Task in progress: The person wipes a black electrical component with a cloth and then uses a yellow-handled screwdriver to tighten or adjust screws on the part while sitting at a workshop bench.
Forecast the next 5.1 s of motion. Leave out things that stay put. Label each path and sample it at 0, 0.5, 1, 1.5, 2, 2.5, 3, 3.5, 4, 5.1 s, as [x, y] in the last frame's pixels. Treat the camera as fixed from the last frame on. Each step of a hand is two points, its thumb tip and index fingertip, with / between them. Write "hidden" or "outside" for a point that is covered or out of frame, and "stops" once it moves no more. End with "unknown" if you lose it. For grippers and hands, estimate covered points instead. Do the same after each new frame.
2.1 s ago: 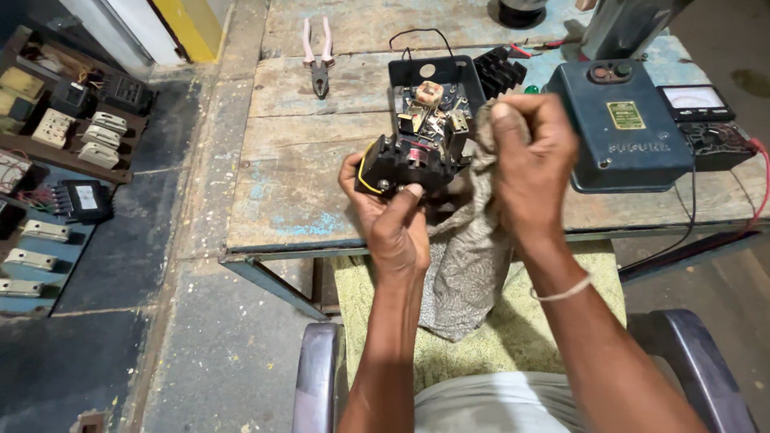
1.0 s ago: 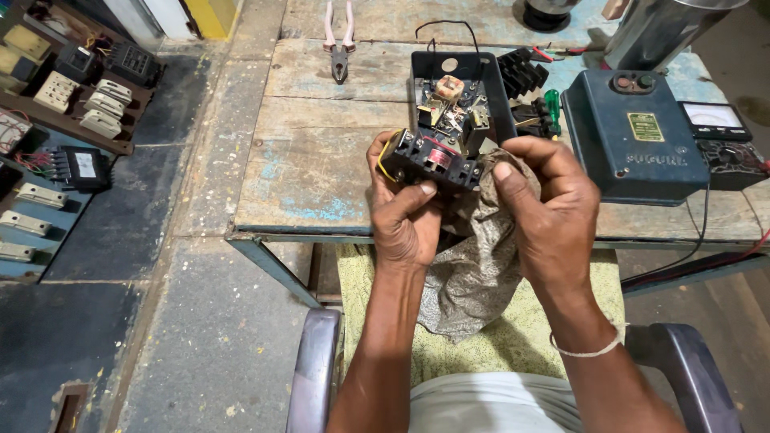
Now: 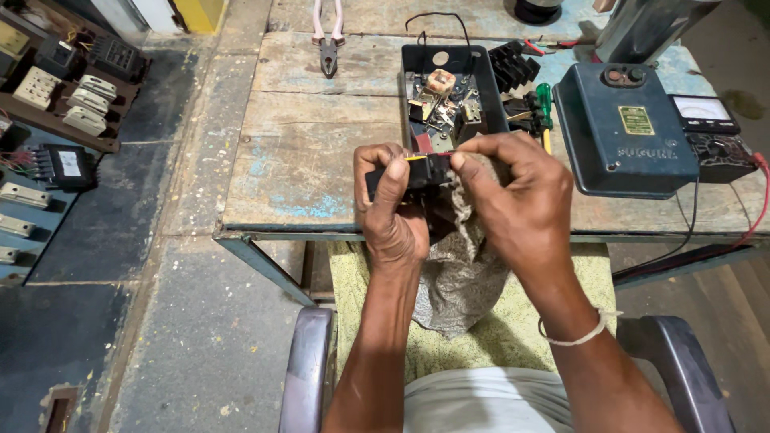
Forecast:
grey-brown patterned cloth: [464, 255] [460, 255] [459, 258] [464, 247] [454, 256] [458, 260] [460, 253] [455, 255] [457, 255] [450, 261]
left hand: [398, 165]/[388, 163] [397, 163]/[385, 165] [388, 156]/[380, 164] [364, 163]/[374, 157] [373, 166]/[383, 153] [390, 169]/[396, 155] [386, 162]/[388, 148] [390, 165]/[388, 155] [394, 161]/[390, 157] [387, 165]/[388, 159]
right hand: [461, 160]/[463, 152] [461, 162]/[468, 153] [459, 172]/[458, 169] [476, 162]/[482, 153] [442, 179]/[444, 153] [460, 184]/[465, 166] [464, 176]/[462, 162] [458, 170]/[452, 150] [459, 168]/[453, 148] [448, 165]/[443, 142]

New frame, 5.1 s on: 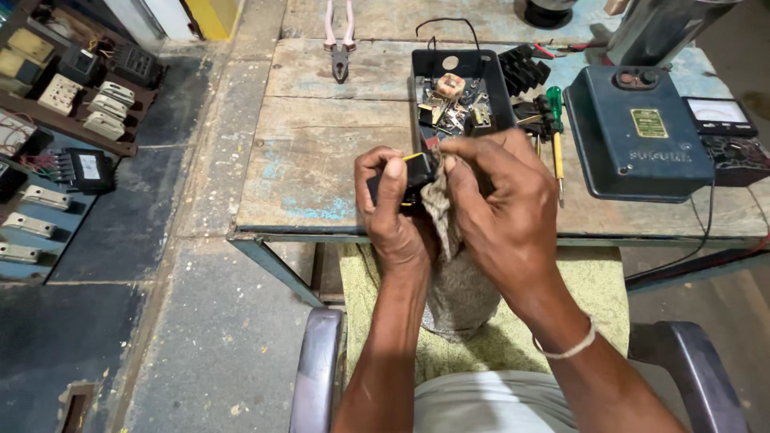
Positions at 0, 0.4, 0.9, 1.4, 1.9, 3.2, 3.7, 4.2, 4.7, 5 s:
black electrical component with yellow wire: [416, 174] [411, 167] [418, 164] [405, 156] [413, 152] [389, 176] [388, 185] [389, 189] [421, 163] [453, 154]
grey-brown patterned cloth: [455, 262] [445, 259] [457, 247] [449, 261] [449, 278] [448, 277] [451, 282] [458, 283] [467, 249] [477, 252]
left hand: [392, 166]/[393, 160] [388, 166]/[393, 161] [370, 161]/[390, 149] [385, 160]/[394, 160] [396, 155]/[397, 157] [391, 159]/[398, 160] [400, 160]/[399, 162] [402, 165]/[399, 162] [381, 158]/[396, 143] [398, 154]/[426, 131]
right hand: [453, 166]/[447, 144] [452, 172]/[445, 142] [471, 187]/[479, 173] [430, 160]/[431, 132] [436, 155]/[435, 134] [428, 155]/[424, 130] [433, 151]/[436, 132] [438, 129]/[440, 124] [489, 179]/[487, 170] [470, 173]/[474, 139]

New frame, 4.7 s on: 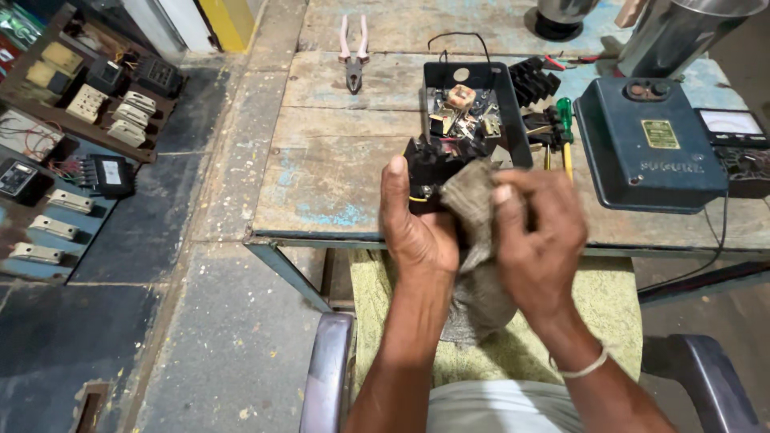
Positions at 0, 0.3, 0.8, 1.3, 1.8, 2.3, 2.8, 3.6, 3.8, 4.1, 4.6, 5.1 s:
black electrical component with yellow wire: [434, 171] [465, 162] [471, 162] [407, 177] [386, 196] [385, 189] [382, 186] [379, 185] [380, 183] [379, 184] [374, 180] [370, 202]
grey-brown patterned cloth: [479, 255] [488, 258] [497, 260] [483, 250] [447, 273] [432, 291] [429, 300] [426, 301] [427, 300] [427, 301] [424, 288] [419, 293]
left hand: [396, 166]/[410, 151] [412, 161]/[439, 140] [487, 191]/[482, 142] [421, 195]/[406, 152] [401, 214]/[383, 176] [384, 212]/[381, 174] [385, 207]/[379, 173] [381, 206]/[372, 170] [376, 212]/[372, 171] [376, 215]/[373, 173] [371, 223]/[371, 173] [380, 196]/[378, 181]
right hand: [501, 187]/[499, 178] [483, 181]/[486, 148] [528, 167]/[515, 134] [515, 169]/[529, 126] [451, 203]/[435, 213] [390, 207]/[393, 208] [383, 205]/[380, 192] [375, 217]/[376, 196] [381, 216]/[380, 199] [384, 213]/[384, 200] [384, 190]/[383, 183] [359, 185]/[364, 175]

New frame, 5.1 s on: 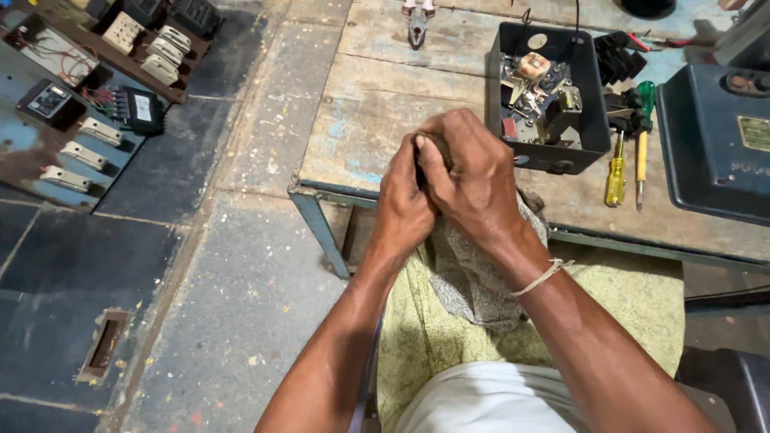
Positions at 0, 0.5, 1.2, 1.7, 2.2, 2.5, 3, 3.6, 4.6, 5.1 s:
black electrical component with yellow wire: [422, 162] [438, 152] [444, 155] [443, 166] [446, 162] [447, 161] [441, 163] [441, 160] [432, 153] [434, 158]
grey-brown patterned cloth: [472, 262] [485, 276] [486, 252] [491, 247] [491, 243] [488, 255] [490, 270] [502, 243] [484, 260] [488, 258]
left hand: [435, 157]/[435, 140] [437, 178]/[432, 128] [453, 212]/[466, 107] [474, 202]/[441, 114] [466, 171]/[439, 125] [450, 177]/[436, 121] [448, 174]/[428, 130] [442, 181]/[418, 106] [432, 176]/[423, 122] [442, 180]/[425, 122]
right hand: [423, 138]/[431, 128] [456, 171]/[454, 168] [466, 169]/[465, 162] [486, 158]/[486, 143] [524, 151]/[524, 147] [488, 159]/[485, 156] [464, 170]/[466, 159] [509, 151]/[506, 138] [445, 158]/[442, 156] [453, 151]/[455, 157]

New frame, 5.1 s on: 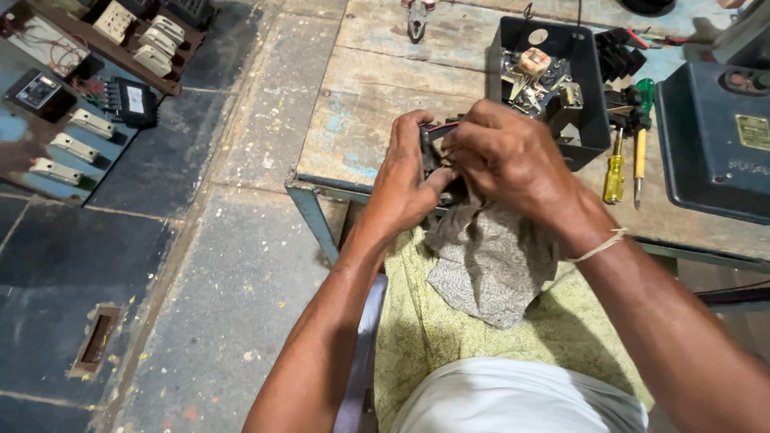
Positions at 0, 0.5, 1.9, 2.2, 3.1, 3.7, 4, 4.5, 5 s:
black electrical component with yellow wire: [437, 150] [434, 147] [440, 145] [453, 152] [450, 136] stops
grey-brown patterned cloth: [491, 253] [491, 249] [492, 251] [512, 245] [493, 276] [492, 276] [492, 277] [487, 277] [481, 256]
left hand: [445, 173]/[428, 113] [444, 169]/[430, 112] [441, 176]/[436, 116] [443, 173]/[437, 113] [441, 165]/[441, 108] [428, 174]/[442, 99] [433, 173]/[446, 100] [442, 169]/[446, 102] [441, 179]/[450, 104]
right hand: [456, 144]/[459, 150] [457, 143]/[448, 139] [475, 150]/[463, 140] [539, 142]/[533, 128] [461, 186]/[457, 170] [462, 177]/[460, 167] [470, 177]/[471, 163] [450, 193]/[443, 172] [471, 180]/[470, 167]

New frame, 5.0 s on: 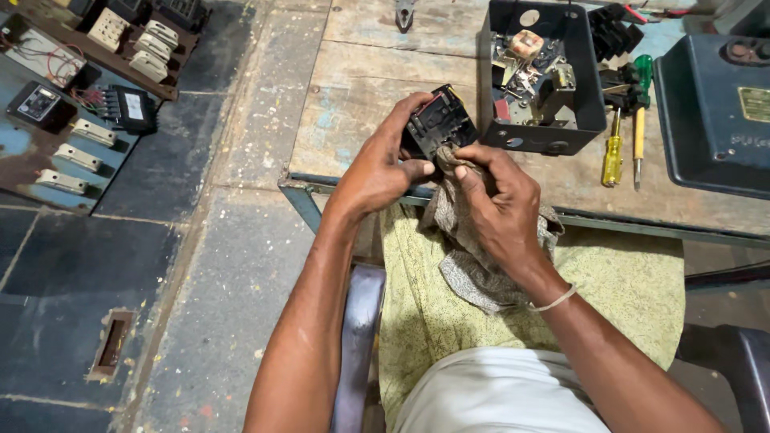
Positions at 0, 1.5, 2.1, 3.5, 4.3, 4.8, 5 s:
black electrical component with yellow wire: [442, 125] [430, 119] [432, 119] [434, 120] [438, 148] [431, 146] [421, 141]
grey-brown patterned cloth: [474, 247] [473, 237] [473, 238] [476, 233] [505, 225] [487, 220] [475, 241]
left hand: [430, 172]/[434, 95] [419, 136]/[419, 114] [417, 137]/[421, 120] [424, 136]/[430, 118] [411, 129]/[428, 114] [420, 158]/[423, 101] [419, 152]/[419, 104]
right hand: [460, 171]/[458, 157] [433, 141]/[433, 133] [451, 146]/[445, 135] [453, 143]/[461, 132] [542, 124]/[539, 117] [501, 119]/[488, 110] [442, 133]/[435, 126]

